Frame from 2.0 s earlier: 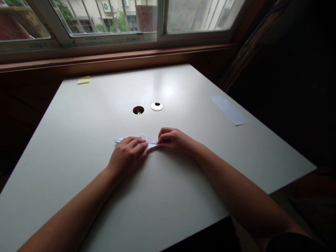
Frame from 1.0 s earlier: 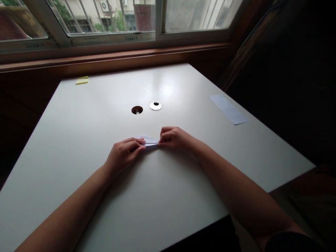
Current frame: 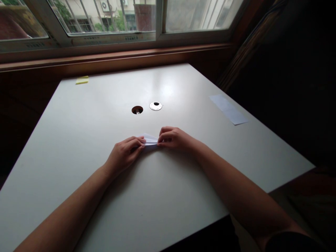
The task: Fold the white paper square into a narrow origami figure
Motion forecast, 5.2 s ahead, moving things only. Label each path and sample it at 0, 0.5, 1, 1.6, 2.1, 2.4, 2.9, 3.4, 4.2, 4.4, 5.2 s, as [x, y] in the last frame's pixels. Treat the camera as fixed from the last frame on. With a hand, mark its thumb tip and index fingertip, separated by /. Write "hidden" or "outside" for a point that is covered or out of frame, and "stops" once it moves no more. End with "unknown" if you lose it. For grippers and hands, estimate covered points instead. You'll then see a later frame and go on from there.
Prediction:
left hand: [143, 148]/[144, 150] [143, 146]/[143, 148] [141, 143]/[142, 142] [144, 148]/[144, 147] [141, 145]/[142, 146] [141, 145]/[143, 145] [145, 150]/[146, 146] [149, 157]/[151, 145] [147, 152]/[153, 146] [143, 150]/[151, 145] [144, 147]/[146, 147]
right hand: [160, 146]/[159, 145] [156, 146]/[156, 146] [153, 143]/[154, 144] [154, 144]/[155, 144] [157, 147]/[158, 147] [156, 145]/[154, 143] [157, 143]/[157, 145] [163, 148]/[162, 147] [155, 145]/[157, 145] [156, 143]/[156, 143] [155, 146]/[152, 145]

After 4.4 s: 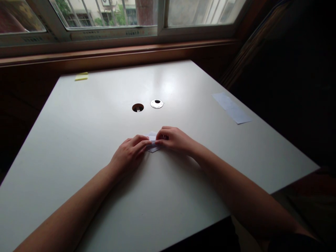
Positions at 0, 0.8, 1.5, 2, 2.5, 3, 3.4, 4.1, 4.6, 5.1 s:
folded white origami paper: [152, 142] [150, 143] [150, 143] [150, 142] [149, 142] [149, 142] [148, 143] [145, 145] [149, 142] [152, 142]
left hand: [144, 148]/[153, 143] [145, 145]/[148, 145] [144, 145]/[147, 143] [142, 145]/[147, 143] [143, 147]/[151, 144] [143, 146]/[149, 141] [143, 144]/[147, 138] [144, 144]/[140, 135] [145, 145]/[147, 143] [148, 150]/[154, 140]
right hand: [158, 142]/[158, 142] [157, 145]/[154, 144] [160, 147]/[159, 147] [157, 145]/[155, 144] [158, 145]/[155, 144] [158, 143]/[157, 143] [156, 147]/[155, 147] [151, 157]/[147, 146] [155, 146]/[151, 143] [157, 142]/[153, 141]

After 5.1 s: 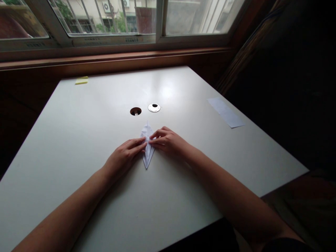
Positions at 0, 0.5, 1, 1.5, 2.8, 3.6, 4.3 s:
folded white origami paper: [148, 145] [147, 145] [147, 145] [148, 145] [151, 150] [155, 149] [154, 148]
left hand: [143, 153]/[150, 144] [145, 152]/[152, 143] [144, 152]/[146, 146] [144, 153]/[148, 145] [148, 160]/[151, 151] [150, 164]/[157, 156] [150, 163]/[157, 156]
right hand: [153, 146]/[149, 144] [151, 146]/[148, 144] [152, 146]/[150, 145] [152, 147]/[150, 144] [150, 144]/[152, 144] [153, 140]/[154, 141] [157, 141]/[156, 140]

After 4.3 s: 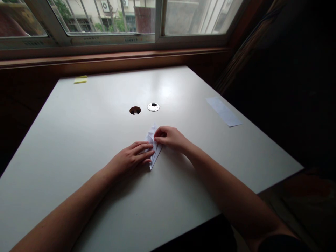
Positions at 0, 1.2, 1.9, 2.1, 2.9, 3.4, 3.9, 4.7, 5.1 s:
left hand: [149, 161]/[156, 154] [148, 163]/[158, 157] [148, 168]/[159, 165] [148, 168]/[160, 165] [148, 167]/[162, 164] [151, 171]/[162, 164] [149, 165]/[157, 159] [153, 167]/[163, 159] [153, 169]/[163, 161]
right hand: [157, 139]/[156, 139] [153, 139]/[154, 141] [152, 140]/[154, 141] [152, 140]/[154, 141] [152, 139]/[154, 140] [150, 141]/[153, 141] [154, 137]/[156, 137] stops

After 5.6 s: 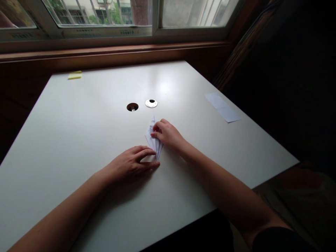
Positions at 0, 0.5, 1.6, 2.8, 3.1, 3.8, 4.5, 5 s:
left hand: [149, 169]/[160, 165] [150, 165]/[160, 156] stops

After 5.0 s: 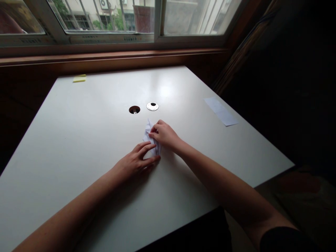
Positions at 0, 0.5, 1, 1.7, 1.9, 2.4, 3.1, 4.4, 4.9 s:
left hand: [151, 164]/[160, 159] [149, 162]/[159, 157] [147, 161]/[157, 156] [149, 162]/[159, 153] [151, 163]/[160, 154] [147, 160]/[154, 155] [147, 160]/[156, 153] [145, 160]/[154, 157] [144, 162]/[155, 157]
right hand: [150, 133]/[151, 135] [149, 134]/[150, 135] [149, 135]/[150, 135] [148, 135]/[149, 135] [149, 134]/[149, 134] [156, 140]/[154, 135] [155, 140]/[154, 136] [152, 141]/[152, 140] [151, 141]/[152, 140]

